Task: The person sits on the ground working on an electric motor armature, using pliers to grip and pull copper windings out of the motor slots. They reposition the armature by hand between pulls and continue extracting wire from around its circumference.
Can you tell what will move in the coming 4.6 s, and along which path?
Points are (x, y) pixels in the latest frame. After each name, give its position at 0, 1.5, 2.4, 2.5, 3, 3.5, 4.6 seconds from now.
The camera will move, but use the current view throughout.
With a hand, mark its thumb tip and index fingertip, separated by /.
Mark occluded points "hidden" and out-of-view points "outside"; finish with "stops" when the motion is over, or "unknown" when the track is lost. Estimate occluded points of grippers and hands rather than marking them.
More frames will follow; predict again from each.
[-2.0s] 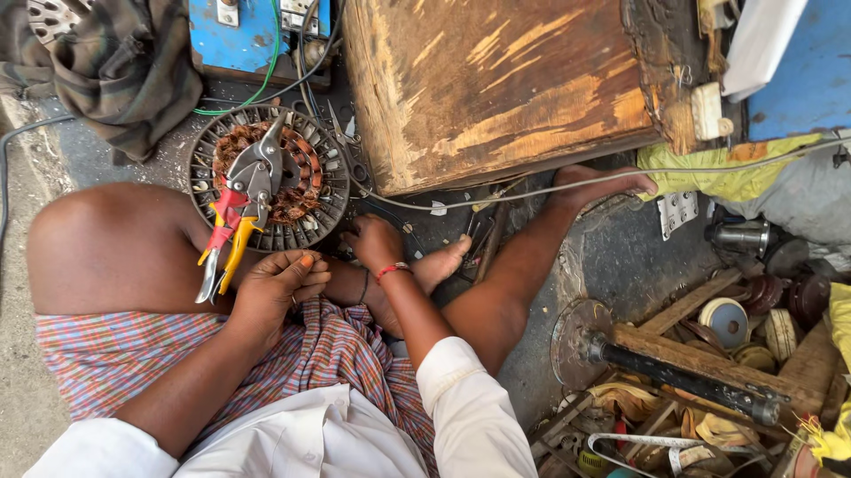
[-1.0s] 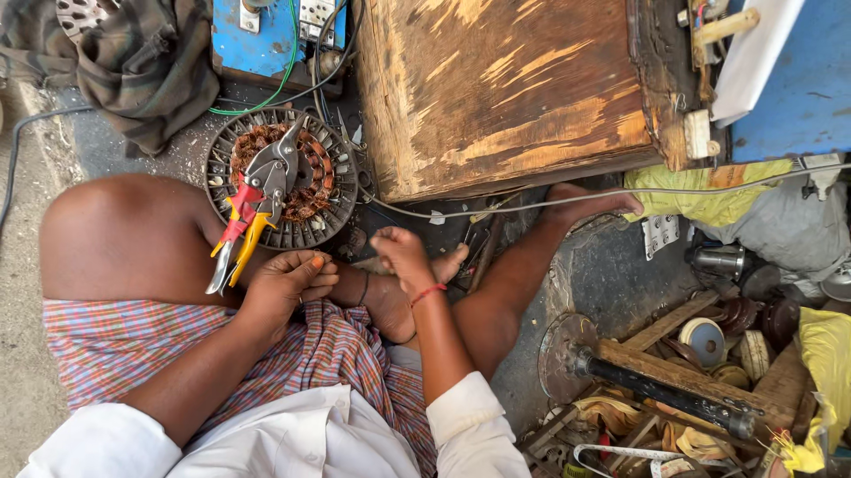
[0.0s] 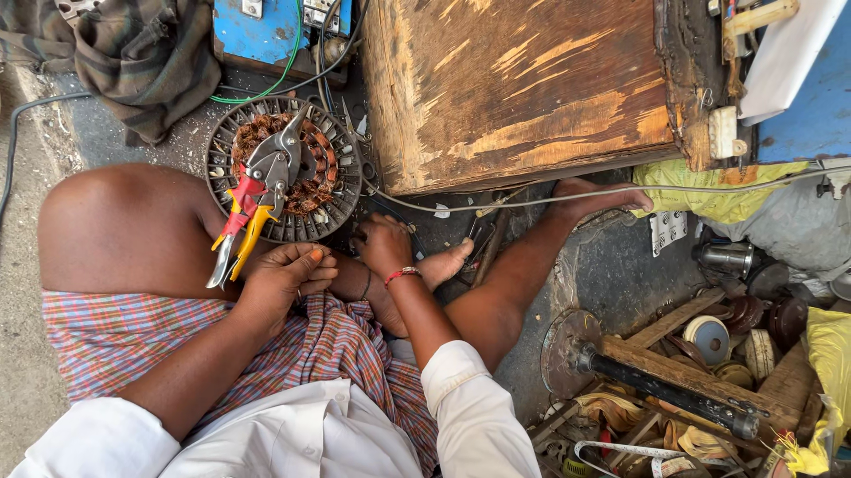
left hand: (313, 253)/(322, 256) (323, 242)/(334, 247) (321, 246)/(331, 251) (323, 247)/(334, 251) (327, 248)/(336, 251) (355, 239)/(363, 242) (353, 233)/(365, 236)
right hand: (353, 240)/(360, 234) (359, 228)/(359, 222) (362, 226)/(364, 222) (362, 226)/(365, 222) (362, 224)/(369, 215) (392, 250)/(394, 251) (404, 247)/(397, 241)

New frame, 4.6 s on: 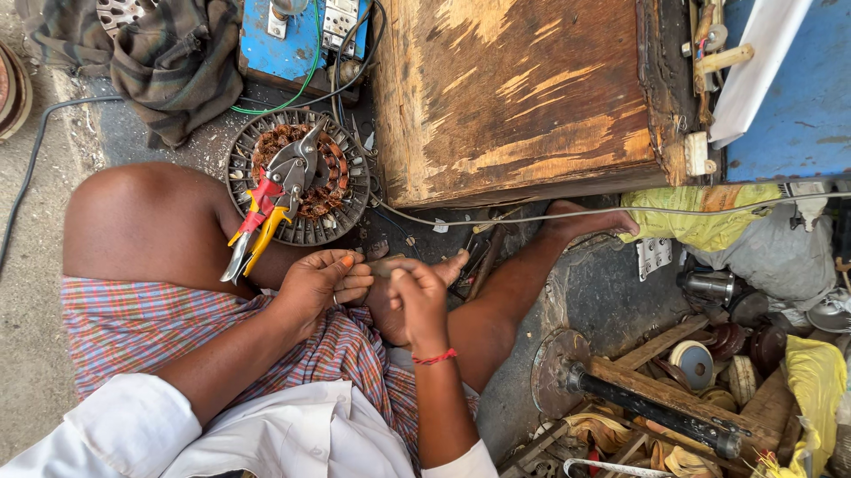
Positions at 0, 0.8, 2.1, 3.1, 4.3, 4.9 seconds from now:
left hand: (348, 256)/(359, 259) (108, 254)/(130, 261) (160, 250)/(180, 249) (212, 262)/(233, 262) (343, 250)/(357, 252) (346, 254)/(362, 253)
right hand: (396, 271)/(389, 265) (359, 237)/(347, 232) (360, 255)/(362, 249) (369, 236)/(371, 236) (369, 269)/(372, 249) (346, 281)/(347, 249)

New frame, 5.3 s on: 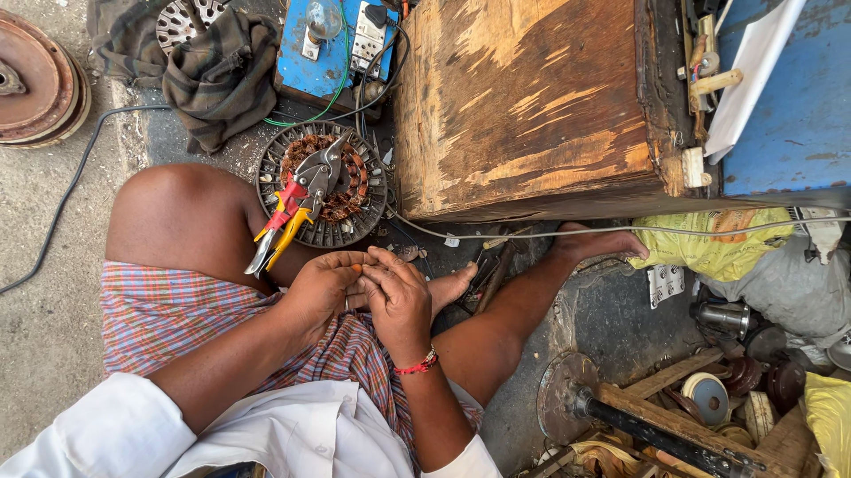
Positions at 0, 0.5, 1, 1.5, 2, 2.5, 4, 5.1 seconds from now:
left hand: (360, 270)/(378, 261) (356, 260)/(374, 257) (352, 205)/(369, 201) (330, 182)/(342, 178) (327, 162)/(341, 166) (330, 173)/(345, 166) (325, 178)/(331, 184) (325, 214)/(330, 203)
right hand: (365, 279)/(366, 265) (365, 270)/(366, 258) (355, 235)/(360, 212) (339, 187)/(340, 180) (331, 203)/(331, 168) (339, 174)/(340, 173) (330, 206)/(335, 189) (343, 198)/(343, 197)

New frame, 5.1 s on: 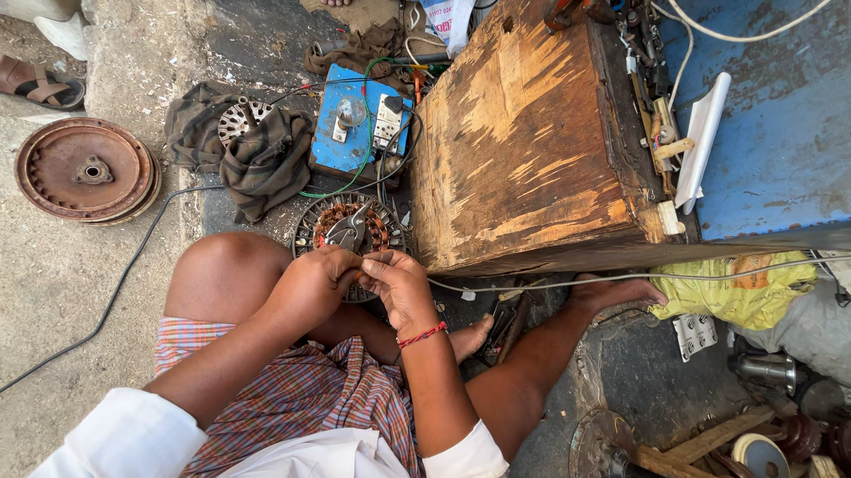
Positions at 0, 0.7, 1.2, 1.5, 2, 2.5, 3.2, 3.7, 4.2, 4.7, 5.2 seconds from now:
left hand: (353, 275)/(358, 265) (351, 267)/(350, 276) (346, 265)/(352, 275) (351, 263)/(348, 272) (349, 241)/(356, 253) (348, 253)/(353, 260) (357, 268)/(354, 281) (355, 262)/(346, 270) (359, 275)/(359, 285) (362, 258)/(359, 272) (361, 271)/(350, 272)
right hand: (370, 260)/(370, 259) (356, 276)/(356, 257) (361, 264)/(364, 263) (361, 260)/(362, 262) (345, 273)/(358, 254) (357, 263)/(361, 260) (359, 278)/(365, 270) (354, 287)/(358, 261) (374, 276)/(371, 271) (367, 273)/(365, 270) (367, 284)/(366, 279)

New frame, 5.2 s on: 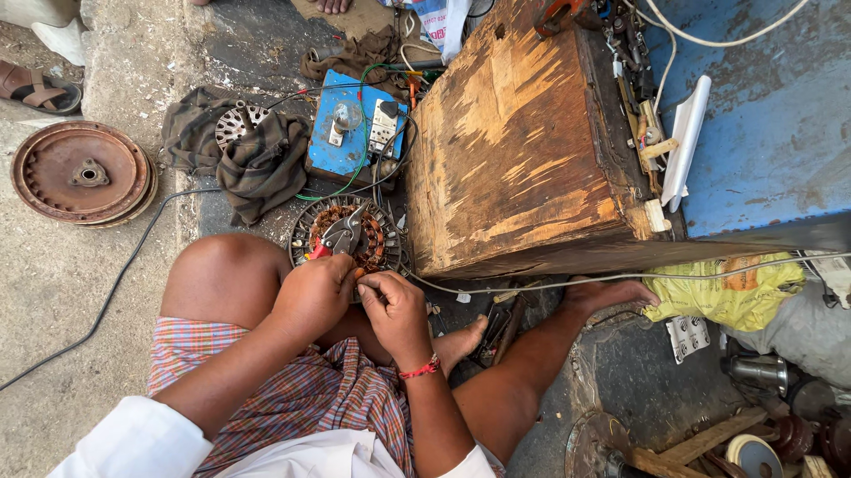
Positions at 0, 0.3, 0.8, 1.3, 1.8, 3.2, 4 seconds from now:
left hand: (356, 274)/(346, 275) (362, 292)/(361, 297) (365, 288)/(352, 287) (363, 301)/(360, 300) (354, 327)/(348, 316) (344, 319)/(331, 313) (155, 220)/(151, 243)
right hand: (363, 286)/(361, 281) (372, 284)/(372, 283) (365, 297)/(365, 299) (376, 299)/(375, 301) (369, 315)/(372, 312) (384, 317)/(353, 318) (470, 323)/(458, 321)

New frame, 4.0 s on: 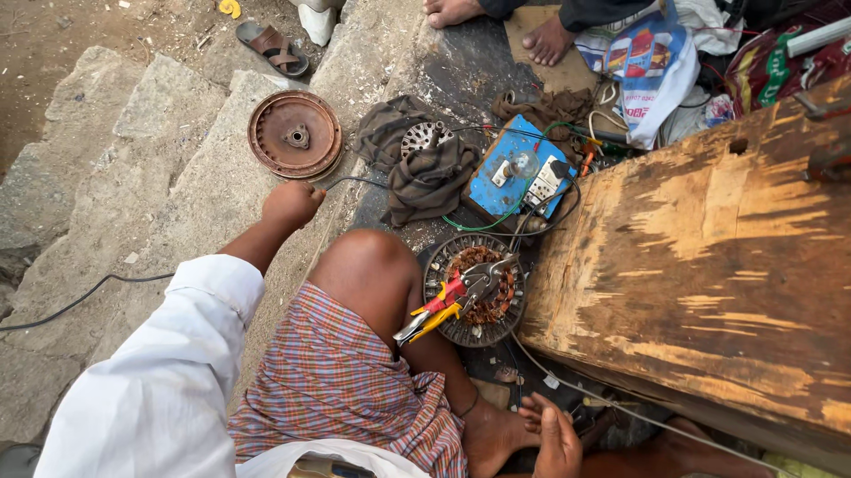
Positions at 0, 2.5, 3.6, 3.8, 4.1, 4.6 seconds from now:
metal snips with red and yellow handles: (460, 293) (460, 293) (479, 332) (509, 379) (532, 421) (519, 416)
left hand: (331, 189)/(319, 205) (320, 227)/(323, 219) (437, 375)/(438, 349) (456, 421)/(463, 385) (467, 386)/(477, 348) (454, 325)/(497, 258)
right hand: (552, 407)/(538, 396) (589, 416)/(584, 420) (446, 358)/(447, 344) (468, 408)/(475, 396) (485, 464)/(490, 441) (483, 464)/(487, 442)

